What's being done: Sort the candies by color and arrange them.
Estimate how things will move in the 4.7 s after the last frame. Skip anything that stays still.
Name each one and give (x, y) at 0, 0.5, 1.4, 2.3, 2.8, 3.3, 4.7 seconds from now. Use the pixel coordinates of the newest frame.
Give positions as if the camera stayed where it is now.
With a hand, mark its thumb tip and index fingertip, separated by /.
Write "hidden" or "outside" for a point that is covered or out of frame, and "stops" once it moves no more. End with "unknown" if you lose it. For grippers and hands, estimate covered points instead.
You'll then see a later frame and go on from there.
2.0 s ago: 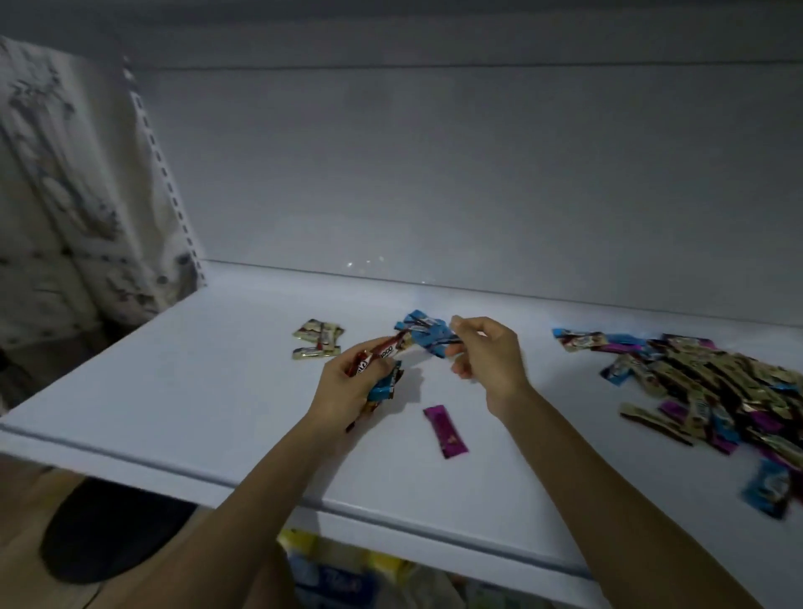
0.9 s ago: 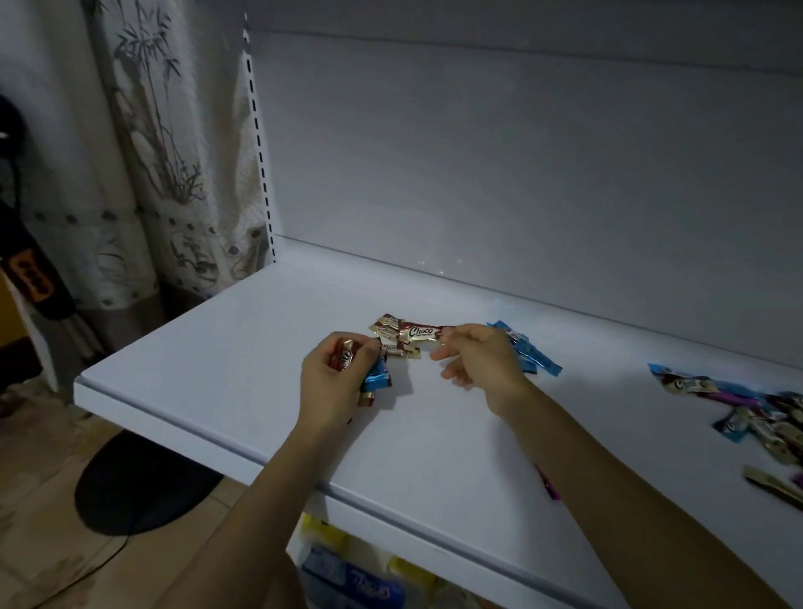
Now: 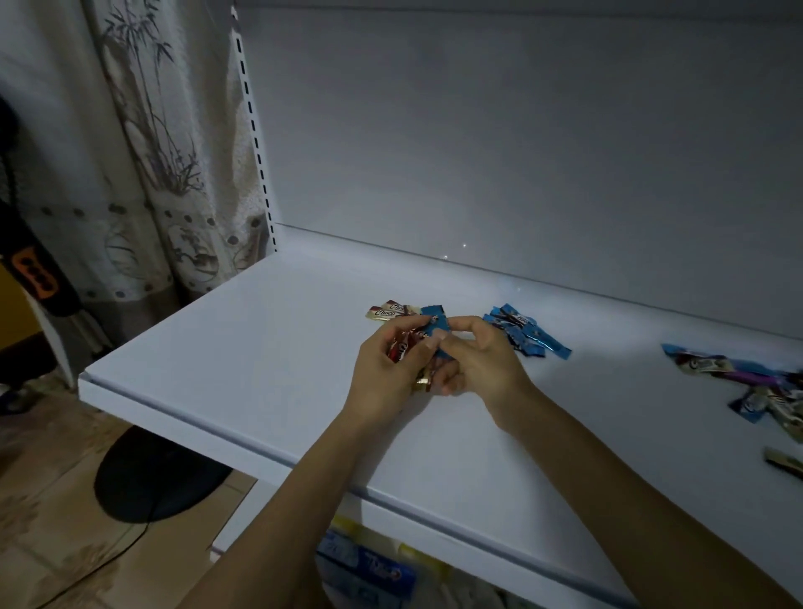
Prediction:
red Choco candy: hidden hidden hidden hidden (340, 333) (391, 322) (387, 309)
blue wrapped candy: (434, 324) (545, 327) hidden (541, 332) stops
blue wrapped candy: hidden (461, 334) (540, 312) (547, 317) stops
gold Choco candy: (423, 379) (457, 386) (458, 375) (427, 323) (381, 318) hidden hidden
left hand: (430, 339)/(429, 320) (475, 339)/(473, 317) (458, 327)/(454, 321) (336, 323)/(345, 336) (333, 312)/(367, 305) (389, 322)/(401, 326) (396, 321)/(404, 328)
right hand: (433, 331)/(435, 326) (544, 325)/(552, 309) (538, 316)/(536, 326) (440, 332)/(438, 325) (389, 290)/(396, 313) (410, 318)/(406, 318) (390, 303)/(391, 325)

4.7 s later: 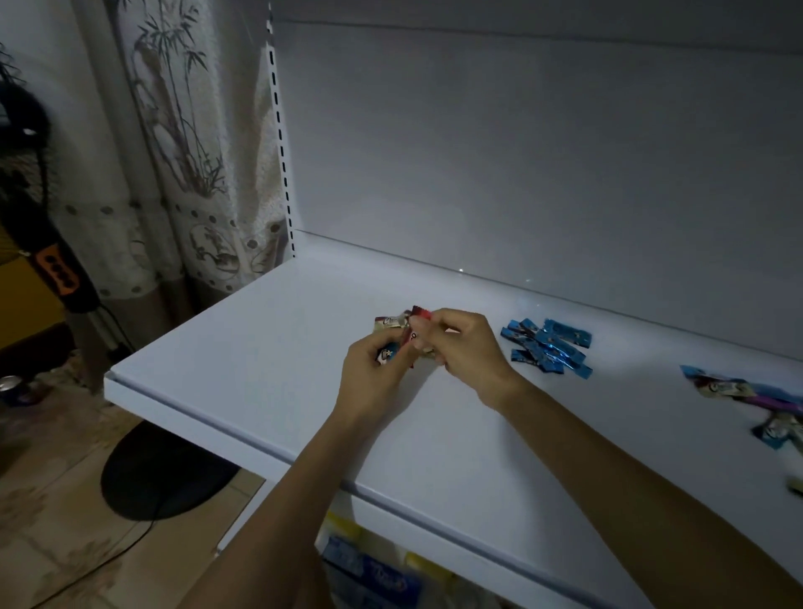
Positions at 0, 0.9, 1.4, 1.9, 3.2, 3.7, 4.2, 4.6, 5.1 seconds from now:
red Choco candy: (419, 321) (614, 446) (531, 426) (428, 420) stops
blue Choco candy: (389, 352) (533, 413) (469, 364) (413, 349) (548, 349) stops
gold Choco candy: hidden hidden hidden hidden (436, 390) (411, 328) hidden hidden hidden
left hand: (423, 333)/(431, 340) (569, 412)/(575, 402) (486, 354)/(490, 354) (415, 367)/(419, 332) (410, 322)/(417, 306) (462, 415)/(440, 364) (625, 436)/(618, 385) outside outside
right hand: (417, 314)/(417, 336) (611, 414)/(602, 422) (529, 405)/(537, 406) (439, 344)/(427, 359) (436, 391)/(440, 390) (422, 324)/(425, 316) (608, 392)/(617, 363) outside outside

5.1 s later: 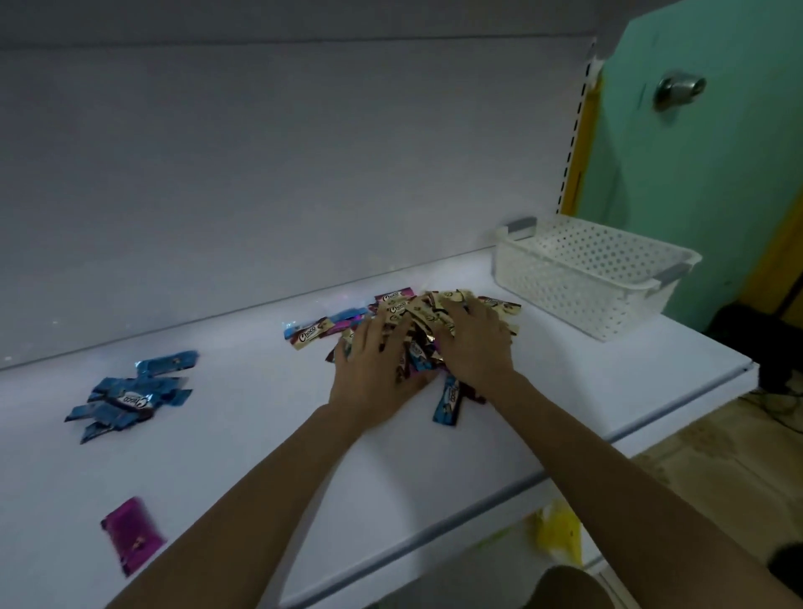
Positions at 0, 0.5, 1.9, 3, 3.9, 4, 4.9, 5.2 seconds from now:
handful of mixed candies: hidden (406, 349) (333, 314) (245, 356) outside outside outside outside
blue wrapped candy: hidden hidden (359, 277) (306, 304) (79, 401) hidden hidden hidden
gold Choco candy: hidden hidden (379, 279) (332, 301) (63, 360) outside outside hidden
gold Choco candy: hidden hidden (322, 284) (218, 324) outside outside outside outside
blue Choco candy: hidden hidden hidden (236, 340) outside outside outside outside
magenta Choco candy: hidden hidden hidden (252, 366) outside outside outside outside
left hand: (437, 368)/(406, 309) (427, 354)/(415, 326) (331, 288)/(351, 303) (227, 319)/(253, 335) outside outside outside outside
right hand: (437, 324)/(442, 297) (439, 335)/(424, 329) (354, 280)/(342, 292) (298, 313)/(300, 310) (81, 372)/(84, 396) outside outside outside

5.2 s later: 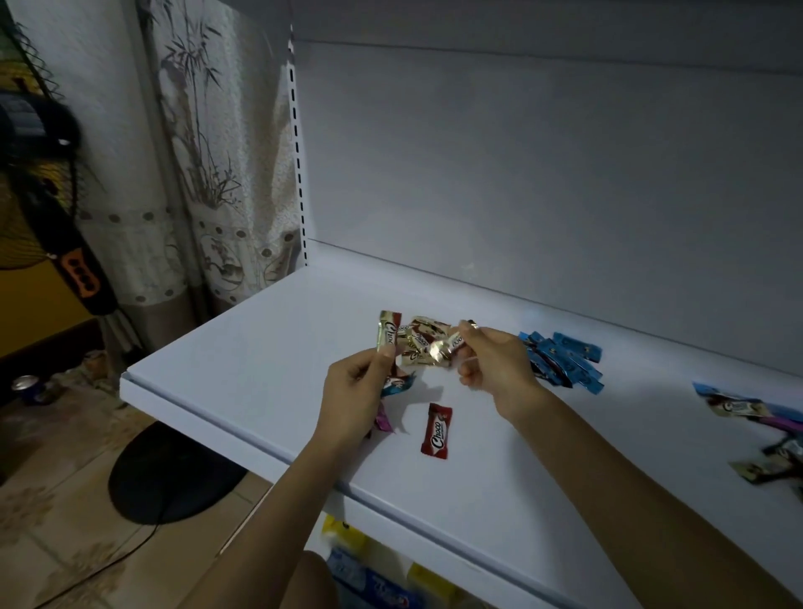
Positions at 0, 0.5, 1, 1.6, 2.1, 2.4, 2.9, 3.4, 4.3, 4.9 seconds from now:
handful of mixed candies: (391, 383) (389, 384) (384, 382) (363, 395) (440, 357) (474, 363) (500, 380) (511, 387) (380, 341) (375, 356)
gold Choco candy: (450, 343) (427, 321) hidden hidden hidden hidden hidden hidden hidden hidden
gold Choco candy: (388, 333) (385, 326) (422, 338) (438, 339) hidden hidden hidden hidden hidden hidden
blue Choco candy: (397, 384) (394, 379) (390, 374) (426, 376) (462, 378) (556, 360) (577, 354) hidden hidden hidden
magenta Choco candy: (381, 419) (381, 410) (378, 408) hidden hidden hidden hidden (513, 370) (388, 333) (402, 357)
left hand: (388, 342)/(414, 353) (389, 338)/(410, 350) (367, 329)/(396, 344) (336, 323)/(384, 340) (413, 298)/(466, 337) (444, 299)/(499, 336) (469, 314)/(531, 332) (505, 321)/(549, 367) (383, 343)/(397, 346) (390, 333)/(403, 347)
right hand: (458, 325)/(448, 333) (422, 316)/(444, 338) (434, 331)/(429, 337) (365, 374)/(364, 368) (457, 377)/(452, 365) (564, 368)/(565, 352) (569, 366)/(588, 349) (509, 366)/(508, 364) (442, 322)/(451, 320) (410, 341)/(407, 354)

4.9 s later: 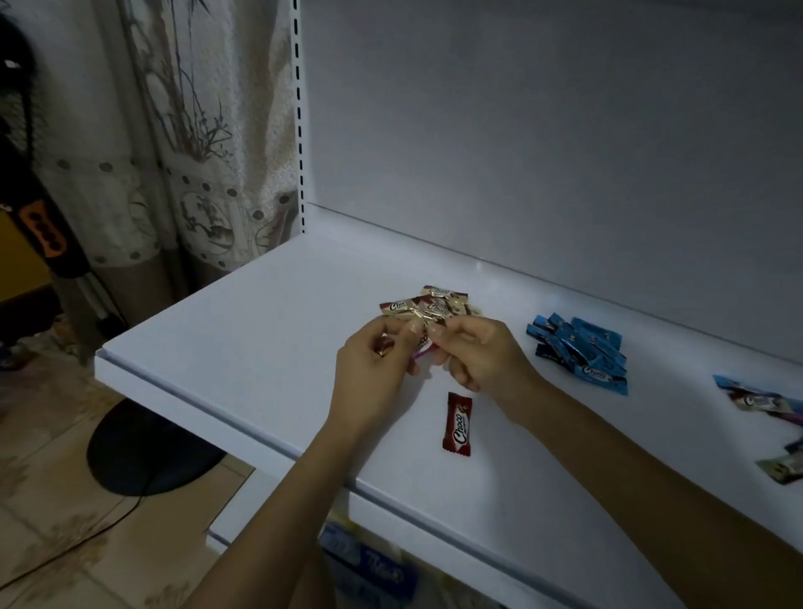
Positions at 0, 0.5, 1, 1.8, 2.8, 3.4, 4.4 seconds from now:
handful of mixed candies: (393, 342) (502, 404) (547, 459) (513, 366) hidden hidden hidden
magenta Choco candy: (423, 344) (614, 446) (656, 490) stops
gold Choco candy: hidden hidden (524, 437) (551, 418) hidden hidden hidden
gold Choco candy: hidden hidden (556, 471) (514, 369) (407, 344) (452, 322) hidden
left hand: (412, 317)/(424, 332) (492, 363)/(541, 354) (535, 407)/(583, 390) (514, 344)/(529, 340) (416, 345)/(416, 331) (428, 349)/(432, 343) outside
right hand: (432, 326)/(427, 340) (629, 430)/(619, 442) (648, 441)/(665, 429) (546, 391)/(547, 406) (420, 321)/(421, 338) (473, 300)/(491, 312) outside

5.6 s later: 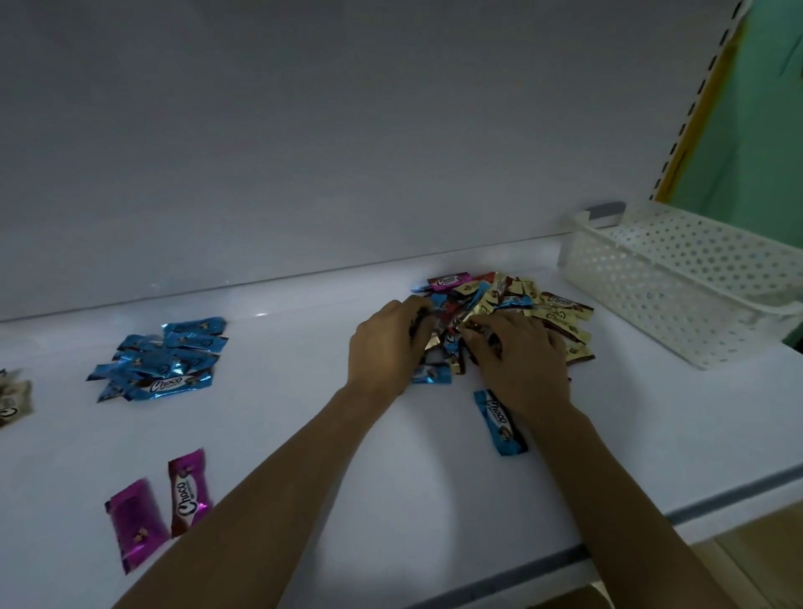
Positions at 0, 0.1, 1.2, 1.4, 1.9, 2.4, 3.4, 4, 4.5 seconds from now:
handful of mixed candies: (430, 330) (425, 329) (174, 372) (20, 431) outside outside outside outside outside
gold wrapped candy: hidden hidden (186, 342) (49, 398) outside outside outside hidden hidden
blue wrapped candy: hidden hidden (131, 321) outside outside outside (132, 357) (51, 380) (51, 380)
left hand: (429, 314)/(429, 299) (424, 309)/(421, 310) (161, 323)/(187, 332) outside/(41, 381) outside outside outside outside outside
right hand: (470, 329)/(476, 315) (469, 330)/(475, 318) (172, 331)/(206, 344) (57, 391)/(67, 389) outside outside (142, 343)/(176, 358) outside outside

